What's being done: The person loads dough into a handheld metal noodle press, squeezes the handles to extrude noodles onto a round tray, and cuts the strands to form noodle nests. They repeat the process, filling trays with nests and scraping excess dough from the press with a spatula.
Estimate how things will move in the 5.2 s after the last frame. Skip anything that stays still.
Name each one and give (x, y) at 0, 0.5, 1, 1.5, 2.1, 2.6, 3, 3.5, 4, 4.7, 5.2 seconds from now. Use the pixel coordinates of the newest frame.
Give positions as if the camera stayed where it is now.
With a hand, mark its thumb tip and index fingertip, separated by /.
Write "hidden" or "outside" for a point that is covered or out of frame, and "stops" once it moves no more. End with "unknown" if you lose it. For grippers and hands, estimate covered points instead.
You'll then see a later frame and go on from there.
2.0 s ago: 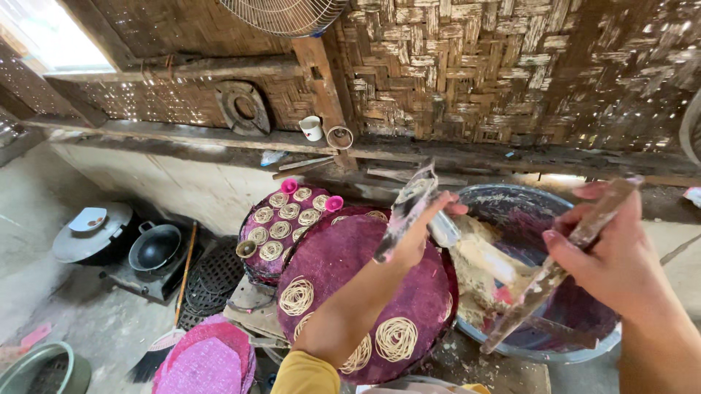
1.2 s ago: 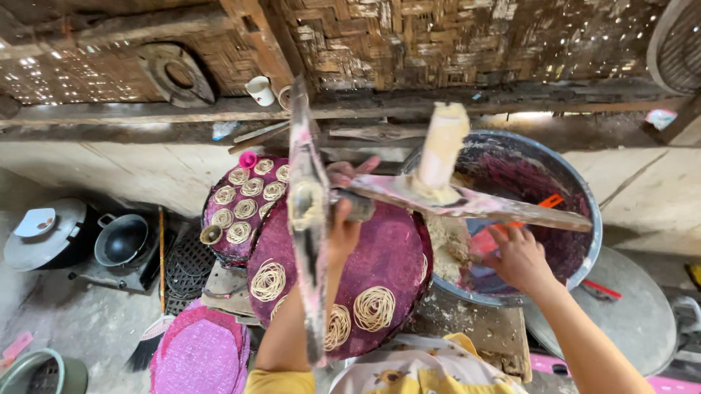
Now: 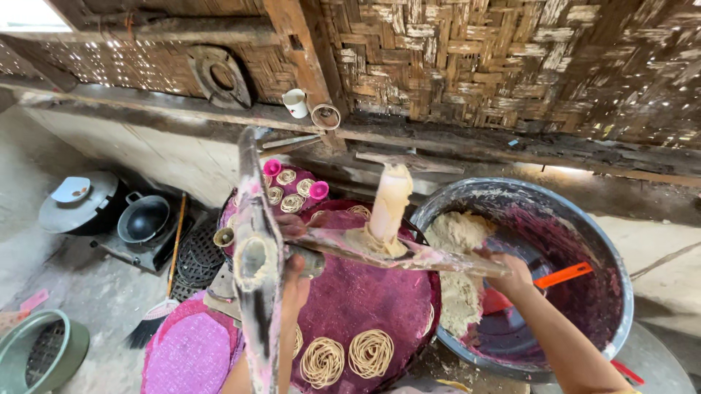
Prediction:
noodle press metal barrel with wooden handles: (259, 260) (390, 283) (468, 296) (441, 265) (454, 286) (428, 263) (443, 270) (444, 272) (459, 259) (430, 248) (423, 243)
noodle press plunger with wooden handles: (383, 241) (435, 332) (493, 330) (464, 316) (476, 335) (461, 324) (466, 321) (462, 332) (488, 321) (463, 314) (455, 307)
flat wooden dough spatula: hidden (562, 266) (542, 281) (578, 288) (585, 318) (536, 271) (540, 274) (555, 291) (463, 250) (491, 292) (505, 302)
left hand: (303, 258)/(277, 229) (408, 297)/(410, 272) (463, 316)/(468, 283) (441, 273)/(438, 252) (452, 298)/(454, 270) (437, 270)/(446, 245) (444, 282)/(442, 255) (444, 285)/(446, 257) (456, 268)/(453, 242) (443, 253)/(437, 232) (431, 250)/(430, 232)
right hand: (475, 261)/(471, 249) (597, 292)/(575, 278) (595, 300)/(554, 263) (597, 303)/(586, 269) (509, 324)/(487, 296) (570, 288)/(576, 271) (576, 291)/(567, 270) (491, 313)/(462, 283) (503, 296)/(501, 282) (513, 305)/(521, 288) (535, 319)/(535, 303)

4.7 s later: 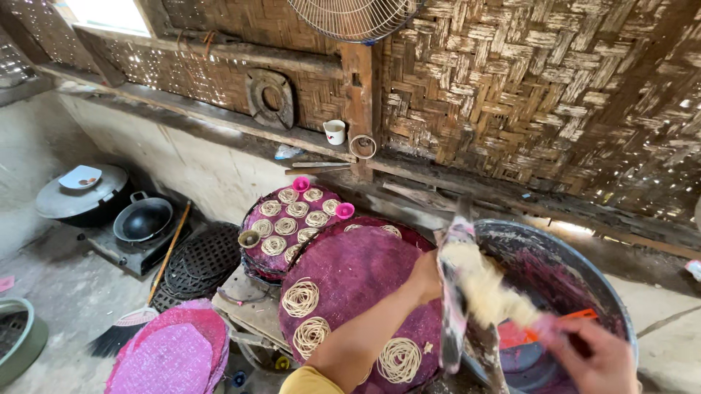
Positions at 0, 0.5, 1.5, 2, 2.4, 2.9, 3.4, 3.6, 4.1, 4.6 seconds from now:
noodle press metal barrel with wooden handles: (456, 274) (449, 269) (288, 246) (270, 240) (296, 244) (381, 296) (402, 299) (416, 304) (446, 340) (450, 315)
noodle press plunger with wooden handles: (484, 339) (475, 333) (395, 264) (382, 260) (413, 300) (472, 280) (438, 292) (444, 293) (503, 303) (483, 309)
flat wooden dough spatula: (520, 312) (528, 327) (547, 373) hidden hidden hidden hidden hidden hidden hidden
left hand: (470, 278)/(463, 260) (456, 276)/(455, 260) (327, 257)/(319, 235) (311, 255)/(304, 232) (336, 274)/(331, 250) (390, 310)/(397, 275) (407, 323)/(409, 288) (424, 326)/(420, 291) (395, 256)/(432, 183) (379, 206)/(405, 215)
right hand: (541, 326)/(548, 312) (556, 346)/(555, 332) (437, 364)/(432, 349) (511, 326)/(515, 315) (470, 339)/(429, 324) (470, 325)/(483, 249) (442, 358)/(455, 296) (448, 361)/(465, 296) (506, 352)/(471, 336) (541, 364)/(510, 359)

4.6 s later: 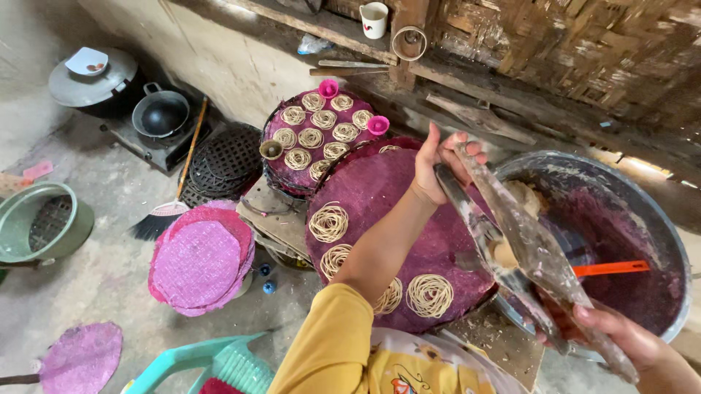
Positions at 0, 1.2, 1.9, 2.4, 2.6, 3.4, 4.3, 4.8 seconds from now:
noodle press metal barrel with wooden handles: (491, 252) (493, 270) (456, 247) (448, 236) (455, 241) (469, 237) (401, 218) (387, 217)
noodle press plunger with wooden handles: (531, 252) (528, 275) (485, 242) (477, 234) (485, 239) (492, 239) (417, 209) (404, 213)
left hand: (429, 124)/(461, 139) (444, 147)/(462, 175) (378, 117)/(419, 111) (353, 118)/(390, 106) (361, 123)/(398, 113) (385, 119)/(424, 114) (293, 120)/(323, 104) (275, 124)/(304, 109)
right hand: (580, 311)/(541, 297) (567, 358)/(551, 332) (524, 288)/(496, 290) (522, 287)/(513, 287) (527, 294)/(522, 287) (537, 282)/(528, 275) (471, 246)/(480, 258) (456, 251)/(464, 257)

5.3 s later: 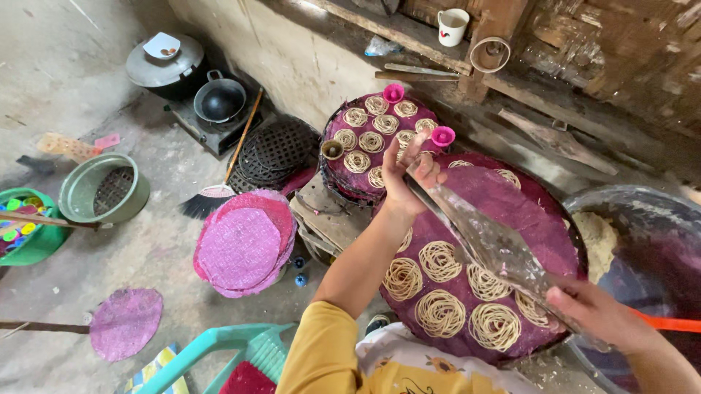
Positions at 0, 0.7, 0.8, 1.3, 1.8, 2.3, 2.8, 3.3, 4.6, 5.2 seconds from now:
noodle press metal barrel with wooden handles: (476, 241) (461, 202) (459, 199) (459, 203) (453, 194) (467, 188) (502, 186) (543, 265) (418, 237) (228, 294)
noodle press plunger with wooden handles: (498, 246) (480, 200) (474, 194) (478, 201) (474, 195) (487, 188) (527, 186) (578, 253) (564, 211) (324, 237)
left hand: (394, 136)/(426, 127) (357, 103)/(391, 87) (348, 98)/(383, 79) (352, 99)/(386, 87) (365, 102)/(421, 90) (434, 163)/(451, 192) (465, 214)/(448, 161) (510, 263)/(508, 244) (442, 248)/(453, 210) (284, 272)/(259, 263)
right hand: (545, 288)/(537, 290) (526, 227)/(528, 245) (524, 225)/(527, 243) (529, 235)/(535, 233) (519, 231)/(514, 239) (524, 223)/(511, 247) (562, 234)/(523, 252) (561, 208)/(619, 158) (656, 228)/(670, 241) (427, 218)/(440, 193)

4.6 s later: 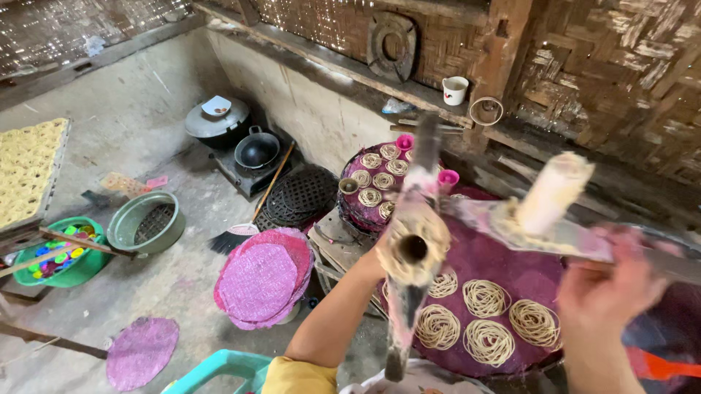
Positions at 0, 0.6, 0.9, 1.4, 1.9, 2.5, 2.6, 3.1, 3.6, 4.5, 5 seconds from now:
noodle press metal barrel with wooden handles: (413, 248) (246, 287) (224, 302) (224, 302) (214, 311) (231, 295) (251, 284) (376, 259) (378, 250) (470, 276) (606, 326)
noodle press plunger with wooden handles: (537, 224) (332, 246) (312, 254) (317, 259) (307, 263) (330, 264) (352, 264) (470, 315) (468, 308) (548, 334) (633, 364)
flat wooden dough spatula: hidden hidden hidden hidden hidden hidden hidden (608, 380) (633, 365) (667, 382) outside
small incomplete noodle nest: hidden (435, 241) (432, 242) (417, 231) (405, 234) (548, 247) (595, 267) hidden hidden hidden hidden
left hand: (434, 259)/(444, 225) (295, 274)/(275, 262) (271, 288)/(252, 276) (269, 292)/(252, 279) (261, 298)/(243, 286) (277, 294)/(263, 275) (299, 288)/(287, 269) (415, 297)/(411, 269) (416, 294)/(414, 263) (508, 321)/(517, 293) (585, 330)/(594, 308)
right hand: (618, 239)/(632, 250) (429, 244)/(442, 223) (428, 252)/(437, 238) (412, 225)/(407, 216) (400, 229)/(392, 225) (562, 244)/(550, 234) (606, 265)/(597, 255) outside (659, 387)/(637, 363) outside/(693, 391) outside

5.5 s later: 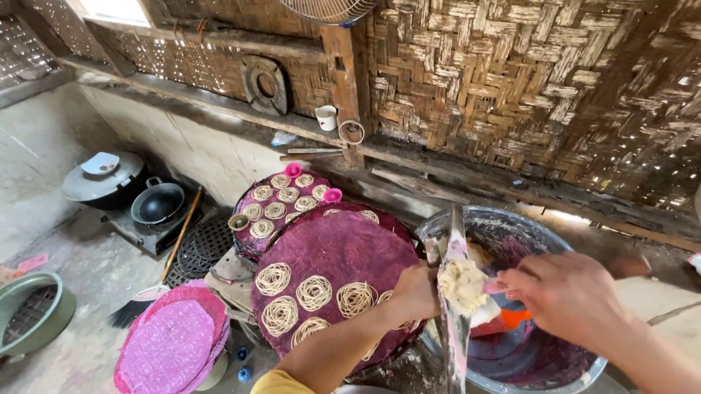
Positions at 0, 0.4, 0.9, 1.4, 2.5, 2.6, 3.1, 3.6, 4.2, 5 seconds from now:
noodle press metal barrel with wooden handles: (456, 290) (445, 275) (457, 292) (421, 262) (440, 277) (453, 284) (464, 299) (485, 281) (460, 256) (447, 262)
noodle press plunger with wooden handles: (480, 314) (467, 306) (475, 321) (455, 313) (458, 322) (469, 323) (485, 332) (511, 309) (477, 337) (461, 315)
flat wooden dough spatula: (526, 281) (548, 256) (558, 294) (522, 281) (553, 277) (549, 277) (577, 291) (528, 276) (508, 300) (528, 277)
left hand: (453, 302)/(447, 283) (441, 279)/(439, 265) (450, 302)/(446, 281) (442, 281)/(448, 248) (443, 287)/(438, 268) (447, 288)/(442, 270) (456, 313)/(453, 292) (463, 288)/(461, 267) (460, 256)/(457, 237) (452, 273)/(454, 251)
right hand: (522, 295)/(503, 280) (591, 275)/(589, 249) (531, 310)/(507, 288) (543, 297)/(555, 281) (591, 309)/(572, 278) (596, 301)/(586, 272) (534, 316)/(520, 290) (552, 311)/(554, 297) (536, 318)/(549, 311) (544, 300)/(546, 288)

